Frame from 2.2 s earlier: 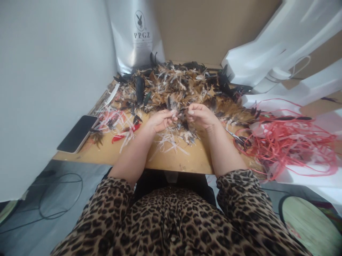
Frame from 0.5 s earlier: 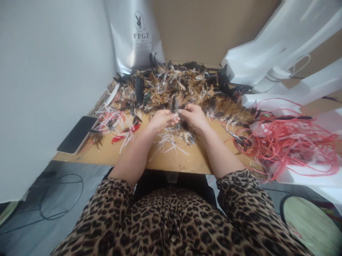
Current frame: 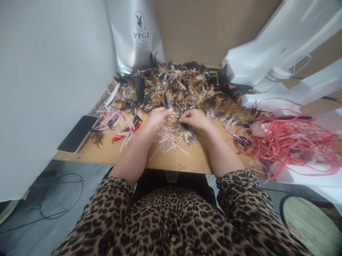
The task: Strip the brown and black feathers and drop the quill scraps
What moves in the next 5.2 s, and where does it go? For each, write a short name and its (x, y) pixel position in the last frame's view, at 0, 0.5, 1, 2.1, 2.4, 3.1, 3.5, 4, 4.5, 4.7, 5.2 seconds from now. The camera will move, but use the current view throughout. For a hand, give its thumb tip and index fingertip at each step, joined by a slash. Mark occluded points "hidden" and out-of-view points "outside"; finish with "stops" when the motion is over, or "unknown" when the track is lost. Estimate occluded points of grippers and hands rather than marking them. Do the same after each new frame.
bunch of brown and black feathers: (168, 102) (169, 102) (172, 104) (176, 106) (171, 103) (176, 104) (170, 101) (166, 101) (172, 102) (174, 103) (176, 103)
left hand: (173, 109)/(172, 112) (174, 109)/(173, 112) (176, 112)/(175, 114) (177, 115)/(176, 118) (175, 111)/(174, 113) (179, 113)/(176, 116) (174, 109)/(173, 112) (172, 107)/(171, 110) (176, 111)/(175, 113) (177, 112)/(176, 113) (179, 113)/(177, 115)
right hand: (180, 121)/(181, 122) (182, 128)/(178, 128) (179, 120)/(181, 119) (183, 111)/(185, 107) (184, 106)/(186, 107) (177, 110)/(180, 112) (186, 114)/(186, 115) (180, 118)/(180, 119) (179, 110)/(182, 110) stops

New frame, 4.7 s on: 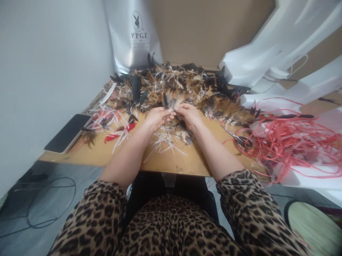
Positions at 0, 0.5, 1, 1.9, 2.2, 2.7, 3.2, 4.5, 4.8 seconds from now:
bunch of brown and black feathers: (170, 101) (173, 101) (173, 101) (168, 100) (170, 100) (171, 100) (173, 101) (163, 95) (162, 95)
left hand: (173, 110)/(173, 111) (176, 111)/(174, 113) (175, 112)/(173, 114) (171, 109)/(171, 111) (172, 111)/(173, 111) (172, 110)/(172, 110) (175, 112)/(174, 114) (168, 104)/(166, 107) (167, 104)/(166, 106)
right hand: (173, 108)/(177, 109) (173, 106)/(178, 110) (174, 107)/(177, 110) (182, 110)/(182, 110) (176, 107)/(177, 108) (176, 106)/(180, 109) (174, 109)/(177, 111) (174, 110)/(176, 112) (173, 112)/(174, 113)

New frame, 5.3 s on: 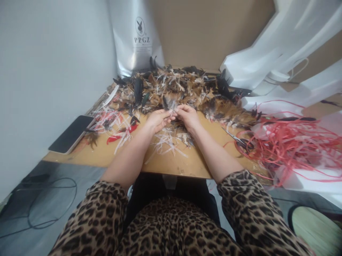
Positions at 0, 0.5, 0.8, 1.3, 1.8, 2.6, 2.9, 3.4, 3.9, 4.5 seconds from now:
bunch of brown and black feathers: (169, 102) (171, 102) (172, 102) (174, 101) (176, 105) (167, 98) (169, 100) (171, 101) (172, 100) (175, 101)
right hand: (175, 109)/(176, 110) (174, 109)/(177, 110) (173, 110)/(176, 110) (175, 109)/(180, 112) (179, 106)/(182, 110) (182, 121)/(185, 120) (183, 104)/(187, 107) (177, 107)/(180, 110) (176, 107)/(182, 113) (174, 109)/(181, 113)

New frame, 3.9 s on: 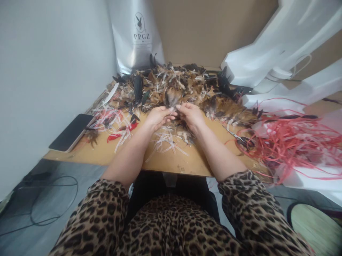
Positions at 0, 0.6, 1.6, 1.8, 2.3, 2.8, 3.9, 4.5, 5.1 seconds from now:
bunch of brown and black feathers: (173, 98) (175, 99) (181, 98) (182, 98) (167, 94) (168, 95) (169, 99) (173, 103) (170, 101)
dark brown feather: hidden hidden hidden hidden hidden (176, 121) (181, 110) (183, 107) hidden
right hand: (176, 105)/(182, 111) (174, 106)/(181, 111) (174, 108)/(179, 112) (174, 107)/(180, 112) (185, 111)/(186, 112) (180, 120)/(178, 122) (185, 104)/(187, 104) (188, 98)/(191, 99) (176, 106)/(178, 108)

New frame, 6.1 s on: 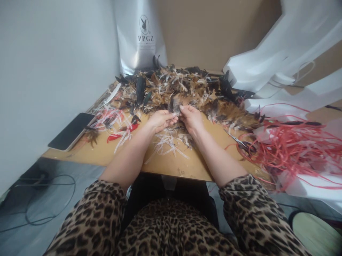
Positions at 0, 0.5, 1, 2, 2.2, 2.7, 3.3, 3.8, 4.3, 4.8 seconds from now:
bunch of brown and black feathers: (176, 105) (176, 103) (178, 103) (178, 103) (179, 102) (180, 103) (167, 96) stops
left hand: (176, 115)/(176, 116) (177, 113)/(175, 116) (179, 115)/(177, 118) (180, 116)/(177, 120) (180, 116)/(177, 120) (180, 118)/(178, 121) (171, 106)/(170, 109) stops
right hand: (179, 105)/(182, 110) (176, 109)/(179, 112) (175, 110)/(178, 115) (174, 110)/(178, 116) (174, 110)/(177, 115) (173, 111)/(176, 115) (174, 125)/(175, 124) (176, 141)/(174, 141) (178, 142)/(174, 141) (177, 147)/(176, 147)

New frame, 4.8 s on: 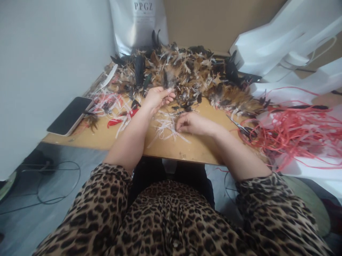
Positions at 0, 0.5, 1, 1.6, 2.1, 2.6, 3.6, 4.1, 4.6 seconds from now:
bunch of brown and black feathers: (169, 78) (169, 78) (172, 80) (173, 81) (175, 84) (182, 86) (181, 95) (183, 105) (186, 110)
small brown feather: hidden (180, 105) (182, 88) (184, 88) (181, 93) hidden hidden hidden hidden
left hand: (173, 88)/(172, 91) (173, 88)/(173, 90) (174, 93)/(177, 93) (173, 94)/(176, 94) (176, 95)/(176, 97) (182, 100)/(178, 103) (182, 112)/(178, 115) (184, 112)/(179, 115) (186, 113)/(182, 117)
right hand: (180, 131)/(178, 131) (184, 103)/(186, 104) (187, 86)/(187, 88) (191, 85)/(190, 84) (180, 98)/(181, 100) (182, 95)/(185, 99) (178, 104)/(178, 108) (181, 102)/(181, 105) (182, 105)/(185, 106)

